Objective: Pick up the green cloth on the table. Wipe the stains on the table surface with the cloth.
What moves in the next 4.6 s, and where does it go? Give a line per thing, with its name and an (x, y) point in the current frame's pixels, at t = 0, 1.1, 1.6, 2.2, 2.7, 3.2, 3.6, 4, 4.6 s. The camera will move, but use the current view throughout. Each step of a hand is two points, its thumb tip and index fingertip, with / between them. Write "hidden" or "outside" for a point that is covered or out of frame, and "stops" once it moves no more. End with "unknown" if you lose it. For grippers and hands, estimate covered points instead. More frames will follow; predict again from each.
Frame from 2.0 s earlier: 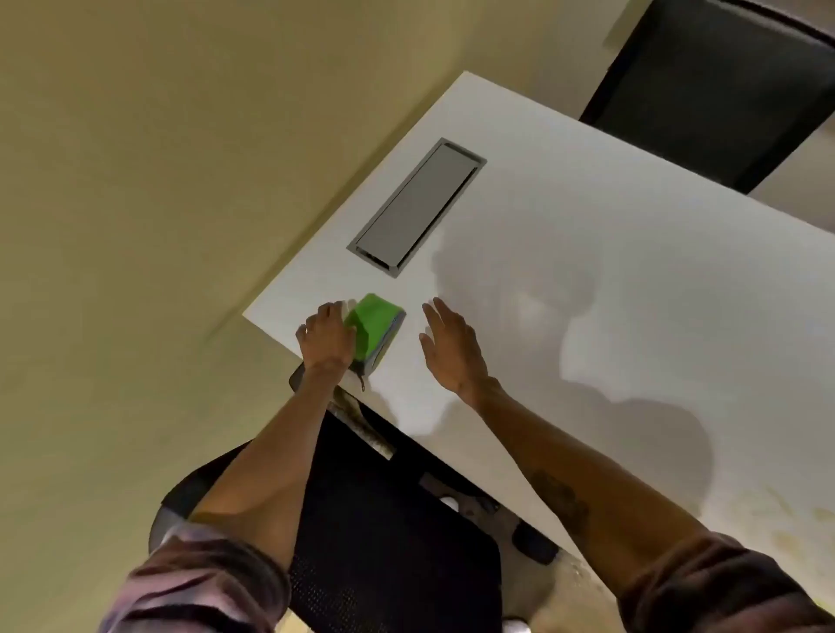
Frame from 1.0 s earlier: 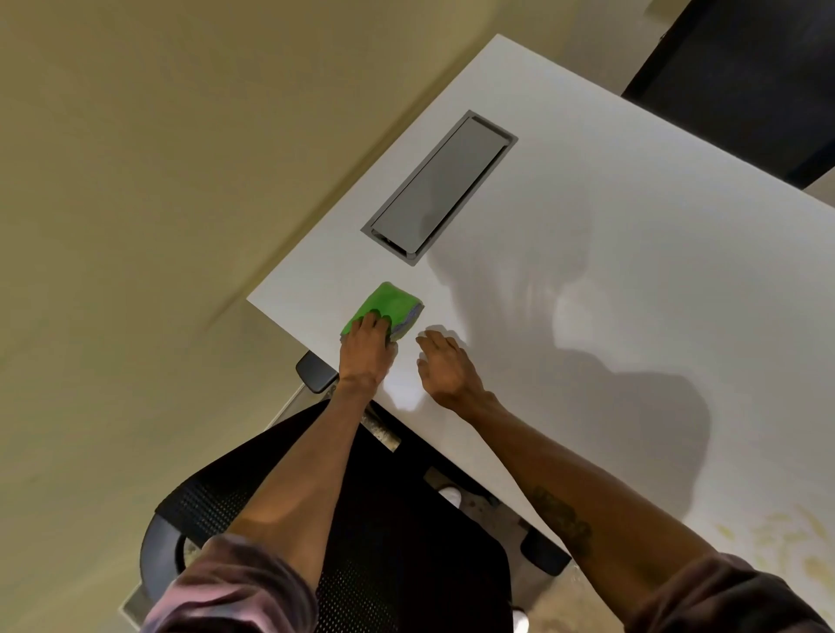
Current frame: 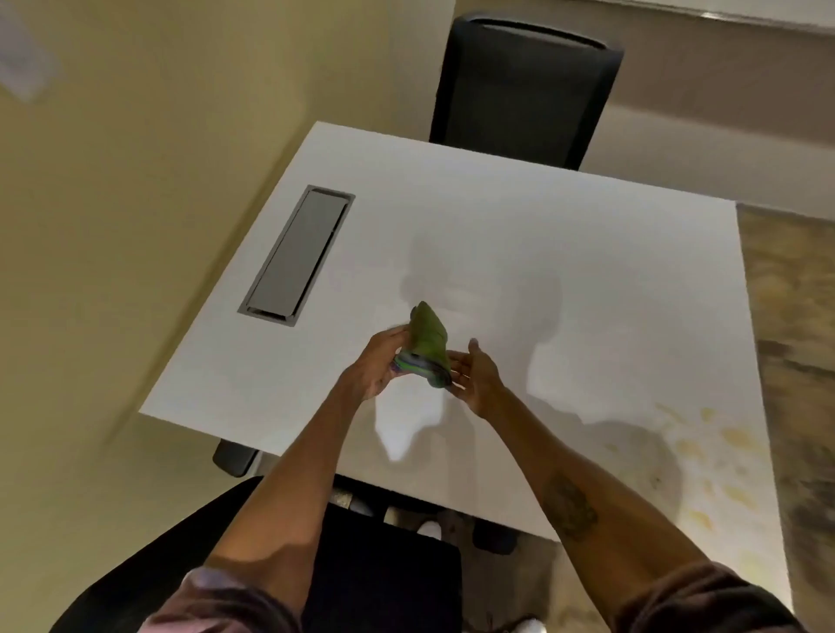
green and grey cloth: (425, 347) (794, 593) (795, 604) (778, 578) (779, 545) (770, 439) (752, 412) (746, 468) (720, 538)
left hand: (416, 336)/(426, 338) (629, 481)/(638, 473) (593, 456)/(598, 429) (602, 412)/(595, 380) (592, 409)/(591, 381) (589, 407)/(588, 380) (588, 406)/(588, 380) (590, 408)/(587, 380) (565, 431)/(570, 405)
right hand: (470, 343)/(444, 358) (811, 577)/(796, 601) (814, 593)/(808, 608) (768, 554)/(813, 575) (765, 507)/(796, 517) (755, 412)/(773, 406) (738, 398)/(746, 380) (720, 461)/(721, 436) (695, 530)/(712, 505)

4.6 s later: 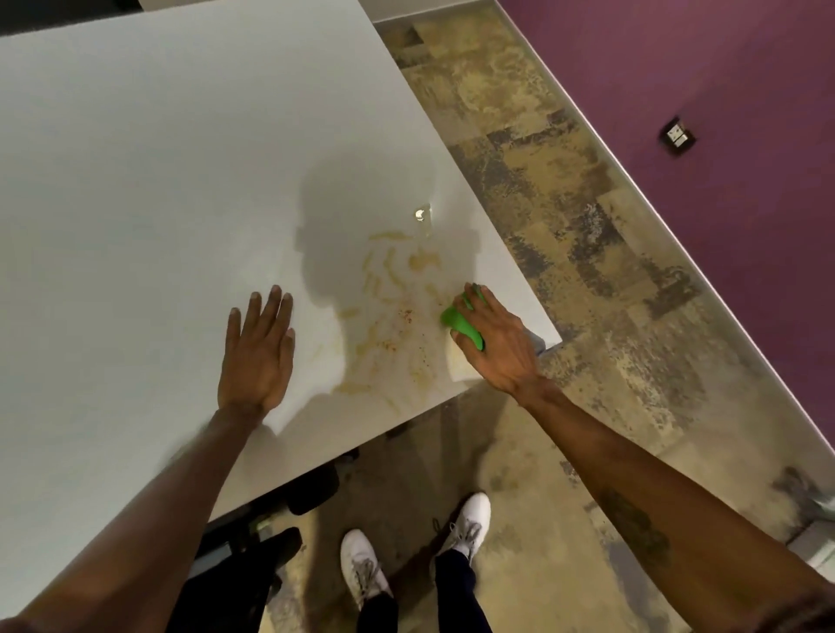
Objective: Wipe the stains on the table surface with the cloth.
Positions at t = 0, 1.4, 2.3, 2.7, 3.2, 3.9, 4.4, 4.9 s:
green and grey cloth: (478, 324) (426, 217) (435, 326) (397, 241) (357, 290) (373, 374) (324, 307) (329, 396)
left hand: (284, 333)/(280, 298) (284, 326)/(281, 293) (267, 362)/(254, 326) (263, 362)/(250, 328) (266, 361)/(253, 328) (259, 386)/(253, 349) (242, 381)/(224, 348) (240, 384)/(226, 351)
right hand: (458, 333)/(461, 298) (399, 213)/(402, 188) (410, 305)/(436, 292) (371, 224)/(388, 207) (337, 307)/(318, 284) (346, 356)/(373, 334) (293, 301)/(297, 274) (309, 425)/(285, 405)

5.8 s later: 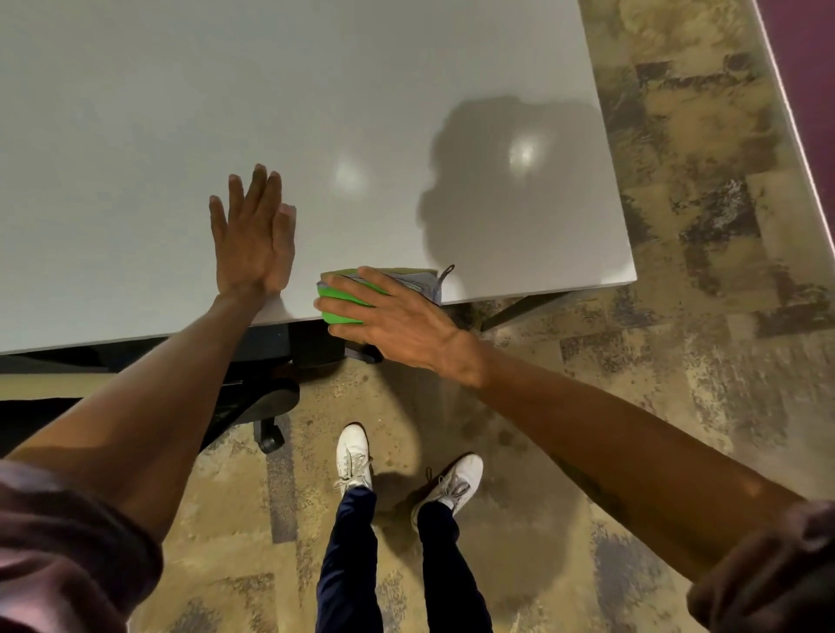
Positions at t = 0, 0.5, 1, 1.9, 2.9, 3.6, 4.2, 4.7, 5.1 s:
green and grey cloth: (372, 292) (477, 284) (599, 276) (641, 249) (623, 90) (569, 77) (457, 206) (349, 290) (183, 226)
left hand: (279, 207)/(269, 179) (343, 196)/(316, 171) (371, 192)/(328, 166) (364, 197)/(329, 171) (374, 184)/(330, 159) (363, 184)/(329, 157) (344, 181)/(330, 165) (283, 182)/(307, 197) (63, 186)/(98, 190)
right hand: (366, 324)/(331, 311) (464, 313)/(435, 304) (597, 300)/(554, 297) (660, 219)/(665, 206) (651, 73)/(639, 84) (560, 56)/(555, 43) (443, 196)/(437, 169) (338, 275)/(334, 259) (165, 228)/(189, 217)

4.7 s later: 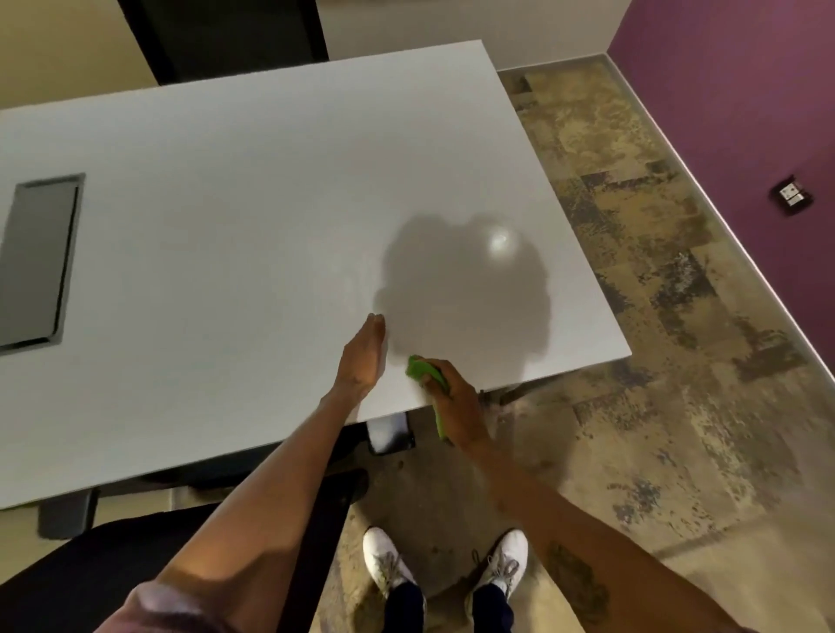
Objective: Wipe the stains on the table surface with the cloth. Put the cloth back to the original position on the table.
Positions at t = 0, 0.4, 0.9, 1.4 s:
green and grey cloth: (429, 388) (319, 358) (123, 370) (55, 407)
left hand: (379, 319)/(387, 324) (245, 343)/(253, 339) (115, 388)/(113, 381) (24, 419)/(36, 408)
right hand: (421, 378)/(415, 366) (311, 361)/(319, 350) (120, 350)/(145, 341) (43, 389)/(62, 373)

